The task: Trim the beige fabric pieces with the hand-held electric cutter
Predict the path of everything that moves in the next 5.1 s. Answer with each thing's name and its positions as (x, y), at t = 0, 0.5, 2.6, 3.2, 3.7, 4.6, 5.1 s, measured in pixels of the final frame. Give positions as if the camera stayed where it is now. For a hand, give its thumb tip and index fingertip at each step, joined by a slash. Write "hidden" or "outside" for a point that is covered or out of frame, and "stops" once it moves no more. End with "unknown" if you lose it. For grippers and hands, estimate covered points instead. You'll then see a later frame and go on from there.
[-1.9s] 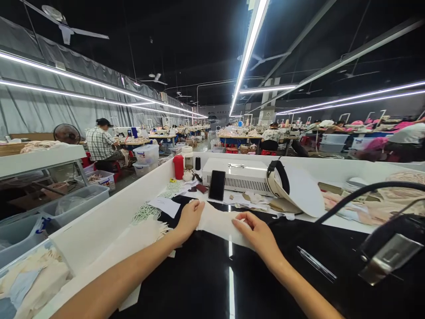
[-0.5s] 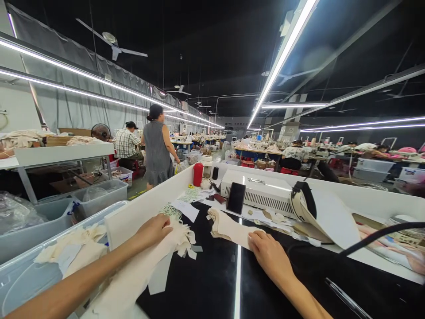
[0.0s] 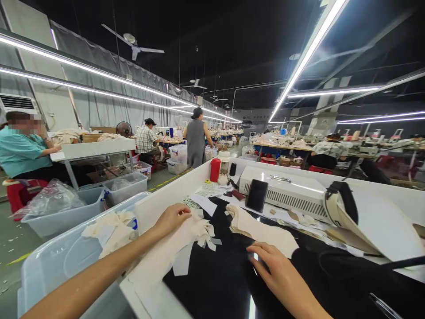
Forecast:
black hand-held electric cutter: outside outside outside outside outside (398, 279) (398, 280)
beige fabric piece: (169, 248) (220, 270) outside outside outside outside outside
left hand: (192, 214)/(189, 218) (231, 255)/(230, 253) outside outside outside outside outside
right hand: (251, 256)/(244, 253) (233, 252)/(228, 264) outside unknown

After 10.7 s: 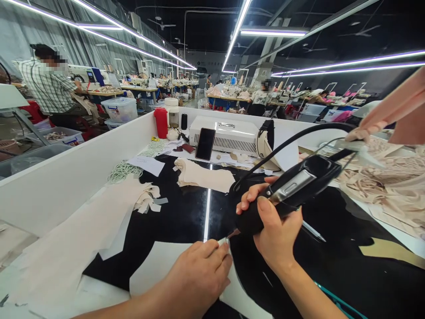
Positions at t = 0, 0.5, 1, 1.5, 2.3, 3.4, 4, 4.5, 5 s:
black hand-held electric cutter: (291, 192) (287, 194) (286, 195) (311, 197) (357, 232) (371, 249) (379, 255) (391, 259) (395, 262)
beige fabric piece: (168, 263) (167, 264) (168, 263) (168, 260) (180, 254) stops
left hand: (231, 277)/(229, 257) (231, 274)/(229, 255) (231, 274)/(228, 254) (229, 267)/(226, 253) (250, 306)/(246, 281) (246, 310)/(244, 282) (243, 305)/(243, 278) (239, 301)/(240, 280) (235, 301)/(235, 284)
right hand: (254, 194)/(268, 183) (251, 196)/(262, 184) (249, 196)/(261, 186) (267, 201)/(285, 190) (301, 228)/(318, 214) (311, 247)/(324, 223) (319, 253)/(325, 226) (325, 252)/(333, 230) (327, 251)/(338, 229)

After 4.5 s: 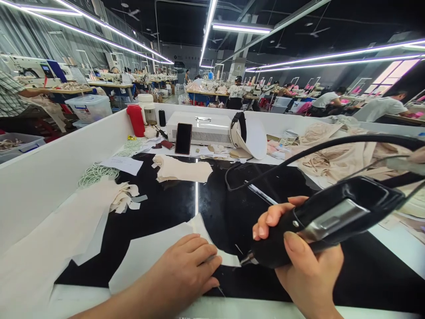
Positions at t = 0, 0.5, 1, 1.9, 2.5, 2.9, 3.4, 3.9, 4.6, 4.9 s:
black hand-held electric cutter: (327, 220) (329, 221) (328, 216) (319, 214) (333, 217) (323, 217) (323, 229) (346, 233) (303, 205) (289, 194)
beige fabric piece: (166, 249) (165, 250) (167, 252) (168, 256) (168, 255) (167, 255) (167, 255) (168, 255) (210, 244) (211, 242)
left hand: (223, 283)/(224, 264) (220, 284)/(220, 269) (222, 289)/(221, 272) (227, 298)/(224, 279) (225, 295)/(222, 279) (224, 293)/(223, 279) (225, 293)/(223, 279) (222, 292)/(221, 280) (211, 254)/(208, 259) (207, 251)/(208, 254)
right hand: (282, 224)/(289, 204) (284, 223)/(292, 202) (280, 218)/(292, 201) (273, 217)/(285, 197) (278, 217)/(291, 201) (279, 218)/(293, 202) (278, 232)/(286, 210) (294, 237)/(300, 211) (273, 202)/(284, 192) (264, 191)/(273, 182)

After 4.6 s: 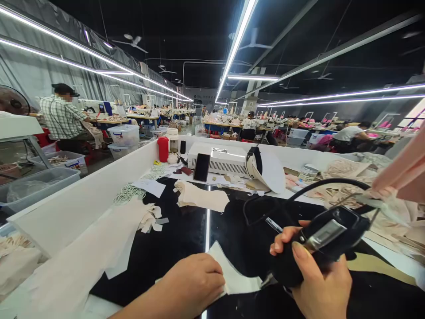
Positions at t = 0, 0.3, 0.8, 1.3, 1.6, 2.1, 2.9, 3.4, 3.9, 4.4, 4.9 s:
black hand-held electric cutter: (319, 243) (304, 229) (295, 221) (287, 218) (287, 218) (287, 222) (294, 226) (278, 218) (271, 217) (263, 217) (259, 218)
beige fabric piece: (224, 276) (226, 275) (226, 275) (226, 275) (224, 278) (207, 291) (197, 297) (195, 300) (193, 300) stops
left hand: (226, 288)/(222, 294) (222, 285)/(223, 289) (217, 282)/(218, 288) (214, 281)/(212, 290) (217, 287)/(211, 292) (229, 284)/(236, 261) (220, 296)/(238, 252) (222, 300)/(236, 256) (220, 296)/(226, 271) (217, 296)/(228, 271) (215, 294)/(233, 262)
right hand: (287, 235)/(299, 227) (278, 223)/(288, 216) (270, 214)/(281, 208) (265, 211)/(275, 206) (264, 213)/(273, 207) (264, 218)/(273, 210) (267, 226)/(276, 220) (255, 218)/(263, 216) (247, 218)/(257, 217) (239, 220)/(249, 219) (236, 221)/(246, 215)

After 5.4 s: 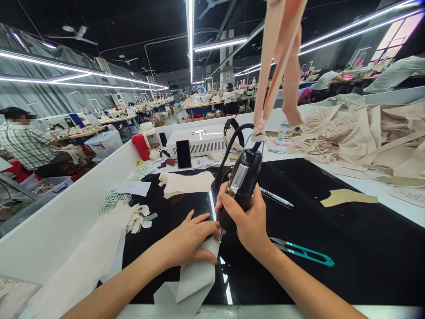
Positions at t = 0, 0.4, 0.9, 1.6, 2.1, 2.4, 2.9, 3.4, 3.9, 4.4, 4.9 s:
black hand-held electric cutter: (240, 184) (240, 186) (239, 191) (237, 201) (241, 198) (242, 199) (248, 207) (251, 204) (252, 204) (257, 203) (268, 210)
beige fabric piece: (195, 277) (195, 278) (195, 279) (194, 282) (197, 279) (203, 278) (210, 262) (202, 266) (200, 264) (197, 265) (200, 272)
left hand: (217, 267)/(219, 247) (218, 267)/(219, 248) (217, 266)/(223, 245) (215, 268)/(229, 227) (218, 269)/(222, 245) (215, 267)/(212, 249) (206, 260)/(204, 266) (192, 255)/(205, 253) (186, 249)/(204, 248) (188, 235)/(202, 236) (197, 240)/(209, 241)
right hand: (219, 192)/(229, 189) (218, 195)/(228, 190) (217, 201)/(223, 194) (213, 211)/(221, 198) (217, 206)/(226, 191) (218, 207)/(228, 192) (223, 210)/(233, 196) (226, 209)/(235, 194) (228, 210)/(237, 194) (230, 210)/(238, 194) (239, 220)/(245, 201)

